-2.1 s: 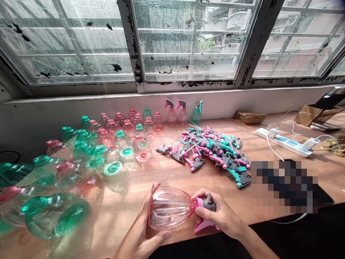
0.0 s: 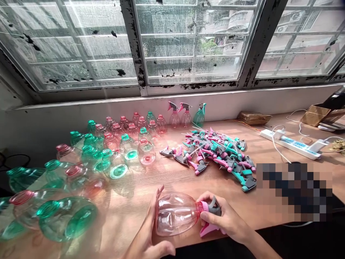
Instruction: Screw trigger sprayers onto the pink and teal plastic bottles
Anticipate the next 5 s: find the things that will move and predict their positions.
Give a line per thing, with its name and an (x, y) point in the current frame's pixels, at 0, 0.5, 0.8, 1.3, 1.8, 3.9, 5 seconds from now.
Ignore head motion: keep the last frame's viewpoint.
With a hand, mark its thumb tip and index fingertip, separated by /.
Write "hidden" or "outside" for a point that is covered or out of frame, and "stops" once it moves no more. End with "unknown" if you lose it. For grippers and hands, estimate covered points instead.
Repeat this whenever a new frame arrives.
clear pink plastic bottle: (177, 214) (177, 206) (177, 202) (174, 195) (174, 194) hidden (176, 200)
left hand: (173, 241)/(161, 189) (174, 231)/(156, 187) (174, 228)/(161, 189) (176, 230)/(162, 188) (177, 231)/(158, 187) unknown

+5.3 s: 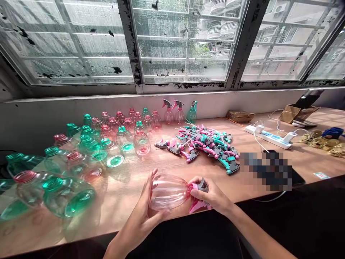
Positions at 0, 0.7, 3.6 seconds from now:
clear pink plastic bottle: (168, 193) (165, 198) (204, 114)
pink and grey trigger sprayer: (199, 193) (202, 209) (208, 104)
left hand: (166, 205)/(154, 173) (158, 217)/(147, 186) unknown
right hand: (190, 192)/(190, 190) (192, 201)/(191, 207) (248, 150)/(247, 150)

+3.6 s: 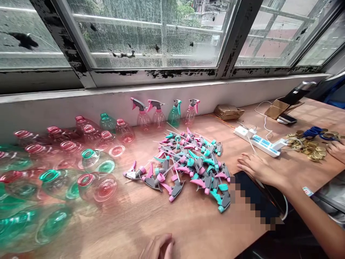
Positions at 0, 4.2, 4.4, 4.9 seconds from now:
clear teal plastic bottle: (35, 230) hidden outside outside
black phone with white cable: (264, 189) hidden (272, 192) (274, 202)

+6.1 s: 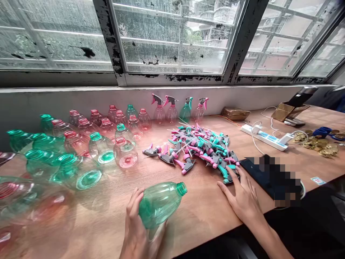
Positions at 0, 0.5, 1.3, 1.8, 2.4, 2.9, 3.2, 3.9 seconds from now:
clear teal plastic bottle: (160, 204) (66, 227) (146, 196) (147, 212) (163, 217) (170, 220) (170, 218) (171, 217)
teal and grey trigger sprayer: (230, 175) (235, 176) (218, 185) (218, 189) (203, 191) (207, 196) stops
left hand: (162, 213)/(142, 192) outside/(61, 196) (133, 193)/(137, 184) (128, 213)/(134, 196) (155, 231)/(146, 194) (165, 235)/(148, 194) (167, 239)/(146, 192) (169, 239)/(148, 192)
right hand: (221, 182)/(226, 167) (230, 181)/(239, 169) (219, 180)/(216, 180) (219, 183)/(213, 181) (199, 200)/(189, 196) (197, 215)/(195, 204) (196, 215)/(195, 205) (197, 212)/(197, 207)

